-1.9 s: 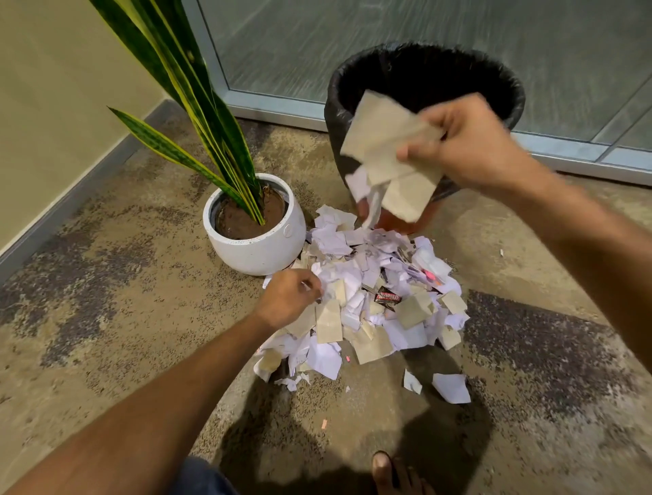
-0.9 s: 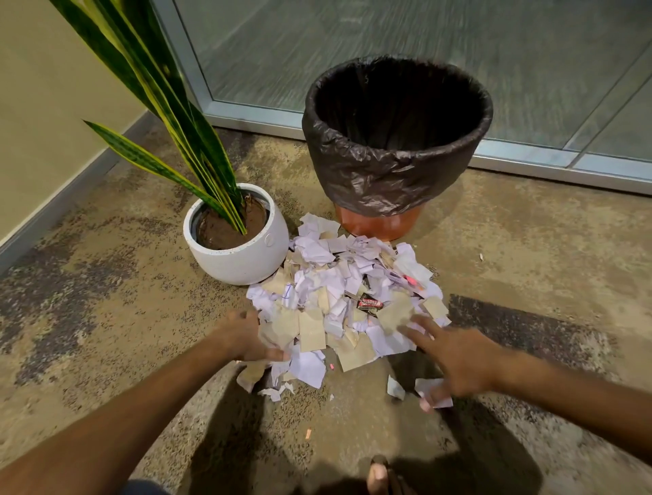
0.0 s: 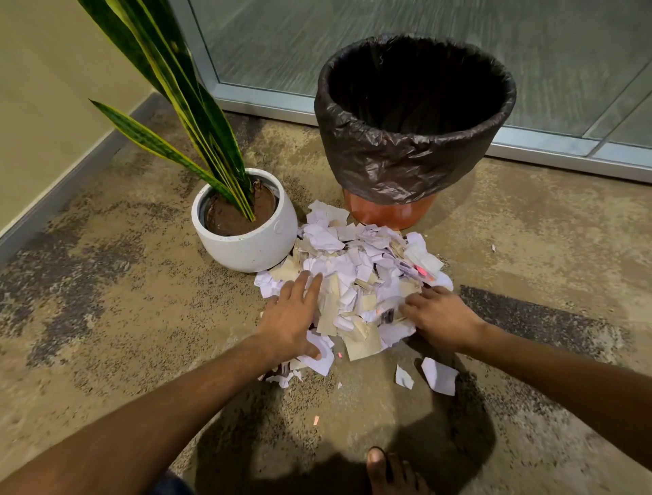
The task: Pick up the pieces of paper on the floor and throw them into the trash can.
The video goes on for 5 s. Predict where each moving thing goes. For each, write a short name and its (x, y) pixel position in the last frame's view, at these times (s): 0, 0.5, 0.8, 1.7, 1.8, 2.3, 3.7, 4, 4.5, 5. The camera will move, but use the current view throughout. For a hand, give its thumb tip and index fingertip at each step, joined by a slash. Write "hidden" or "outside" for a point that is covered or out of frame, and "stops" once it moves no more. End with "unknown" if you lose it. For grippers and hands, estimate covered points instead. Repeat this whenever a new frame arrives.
pile of torn paper scraps: (357, 286) (354, 288) (354, 288) (350, 296) (350, 295) (355, 306) (355, 306) (353, 302) (350, 298) (352, 286)
left hand: (320, 357)/(318, 272) (306, 362)/(331, 314) (318, 335)/(321, 323) (290, 330)/(286, 313) (290, 332)/(285, 316) (294, 309)/(285, 306) (319, 298)/(317, 247) (255, 333)/(265, 297) (263, 338)/(272, 332) (270, 331)/(270, 325)
right hand: (417, 323)/(402, 308) (376, 362)/(344, 322) (376, 337)/(351, 323) (373, 344)/(366, 327) (370, 341)/(365, 328) (373, 225)/(379, 212) (421, 388)/(401, 351) (378, 380)/(342, 356) (365, 344)/(343, 339) (345, 344)/(328, 333)

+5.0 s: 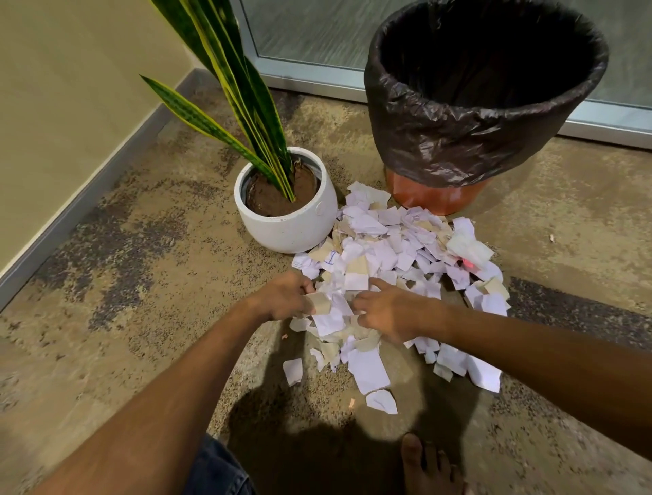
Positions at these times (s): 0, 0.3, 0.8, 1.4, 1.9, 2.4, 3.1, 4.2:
handful of white and beige scraps: (334, 311) (341, 306) (332, 310) (377, 165) (474, 40) hidden hidden hidden
handful of white paper scraps: hidden hidden hidden (366, 353) (366, 353) (366, 353) (372, 350) (500, 4)
left hand: (309, 313)/(310, 307) (304, 305)/(305, 293) (300, 302)/(303, 296) (349, 176)/(346, 173) (455, 64)/(438, 46) (381, 293)/(368, 294) (353, 353)/(369, 323) (483, 8)/outside
right hand: (383, 331)/(365, 318) (399, 321)/(384, 312) (386, 338)/(362, 331) (410, 192)/(416, 179) unknown

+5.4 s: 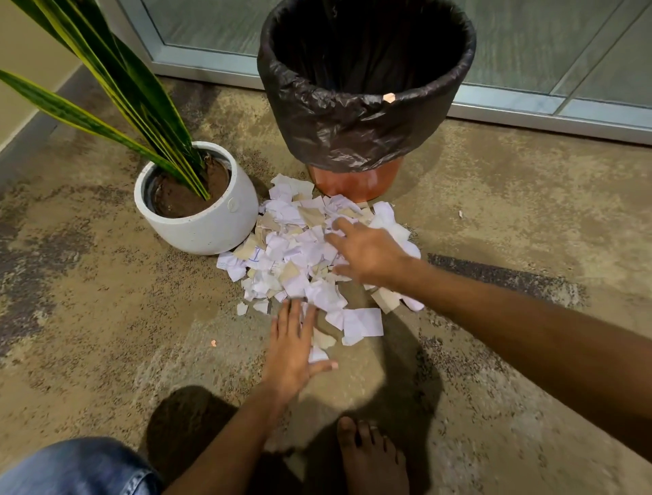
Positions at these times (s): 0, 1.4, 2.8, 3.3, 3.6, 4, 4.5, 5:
pile of torn paper scraps: (314, 255) (334, 246) (334, 246) (297, 250) (290, 252) (303, 255) stops
small white paper scrap: hidden hidden hidden hidden (179, 274) (183, 271) (185, 273) (233, 283)
left hand: (341, 361)/(307, 299) (317, 168)/(319, 151) (285, 306)/(220, 272) (301, 292)/(253, 253) (238, 277)/(225, 272) (201, 283)/(185, 265) (191, 271)/(190, 272) (233, 287)/(223, 268)
right hand: (334, 267)/(327, 233) (337, 167)/(340, 156) (409, 300)/(411, 229) (341, 294)/(330, 240) (333, 273)/(310, 222) (302, 410)/(270, 413) (307, 406)/(311, 404) (284, 257)/(286, 246)

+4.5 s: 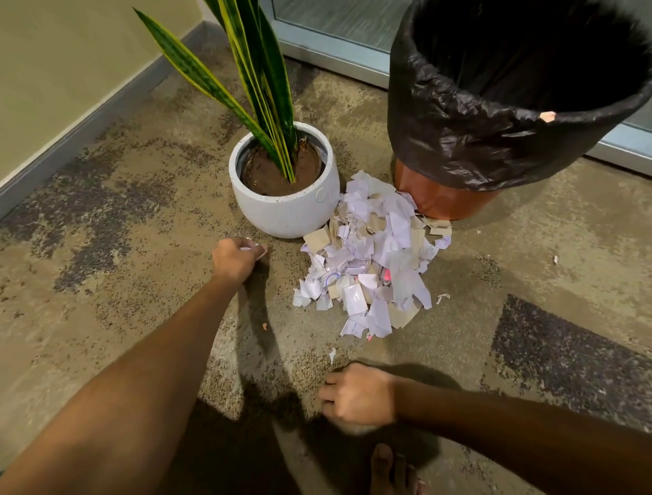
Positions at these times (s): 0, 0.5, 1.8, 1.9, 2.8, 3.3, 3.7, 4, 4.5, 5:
pile of torn paper scraps: (372, 257) (372, 257) (372, 257) (372, 257) (372, 257) (379, 255) (382, 245) (386, 251) stops
small white paper scrap: (253, 249) (298, 273) hidden hidden hidden hidden hidden hidden hidden hidden
bunch of scraps with large white sheet: hidden hidden (522, 53) (539, 55) (528, 118) stops
handful of crumpled paper scraps: hidden hidden hidden hidden hidden hidden (374, 292) (383, 281) (453, 165) outside
left hand: (257, 248)/(255, 249) (295, 275)/(289, 253) outside outside (346, 282)/(312, 260) (385, 324)/(346, 263) (360, 302)/(363, 279) (356, 283)/(360, 261) (436, 135)/(437, 149) outside
right hand: (344, 418)/(349, 418) (356, 260)/(361, 248) (533, 19)/outside (541, 15)/outside (523, 284)/(546, 259) (411, 321)/(422, 268) (389, 311)/(378, 279) (416, 286)/(408, 267) (484, 198)/(478, 185) outside

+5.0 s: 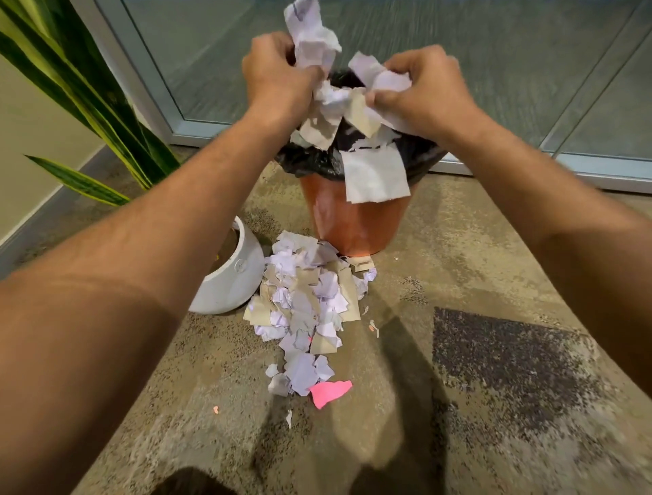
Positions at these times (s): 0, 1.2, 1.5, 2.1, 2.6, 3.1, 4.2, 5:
pile of torn paper scraps: (309, 304) (309, 304) (309, 304) (309, 304) (284, 283) (273, 267) (273, 267) (297, 302)
handful of pink and white scraps: (316, 382) (316, 382) (316, 382) (310, 383) (293, 361) (286, 305) hidden hidden
left hand: (325, 67)/(313, 55) (295, 206)/(287, 189) (290, 323)/(276, 304) (292, 428)/(275, 357) (296, 367)/(294, 347) (276, 319)/(274, 317) (257, 287)/(252, 267) (277, 343)/(240, 303)
right hand: (363, 92)/(375, 75) (305, 180)/(306, 166) (288, 299)/(276, 275) (323, 412)/(331, 338) (297, 356)/(291, 334) (300, 317)/(304, 319) (305, 233)/(297, 228) (265, 280)/(270, 261)

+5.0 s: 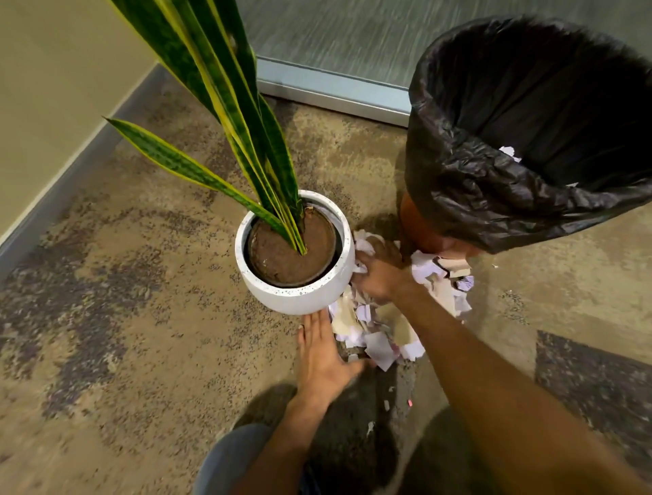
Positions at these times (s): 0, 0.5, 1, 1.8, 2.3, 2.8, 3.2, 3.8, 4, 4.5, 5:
pile of torn paper scraps: (392, 311) (403, 338) (392, 358) (391, 377) (399, 382) (419, 405) (419, 405) (419, 405) (419, 405) (397, 366) (393, 354)
handful of white and tan scraps: hidden hidden hidden hidden (448, 376) (546, 314) (588, 129) hidden hidden hidden hidden
handful of white and beige scraps: hidden hidden hidden hidden (359, 355) (370, 341) (456, 176) (511, 127) (497, 152) stops
left hand: (370, 356)/(322, 301) (391, 390)/(347, 304) (388, 407)/(360, 320) (372, 399)/(357, 353) (352, 389)/(344, 347) (374, 373)/(369, 324) (506, 199)/(513, 111) (588, 81)/(572, 19) (519, 187)/(517, 148) (408, 456)/(355, 361) (375, 402)/(375, 381)
right hand: (348, 275)/(350, 251) (427, 277)/(445, 266) (382, 334)/(396, 314) (399, 408)/(406, 352) (469, 382)/(447, 334) (571, 286)/(567, 215) (604, 94)/outside (497, 359)/(496, 353) (433, 462)/(465, 402) (400, 418)/(433, 360) (432, 391)/(416, 373)

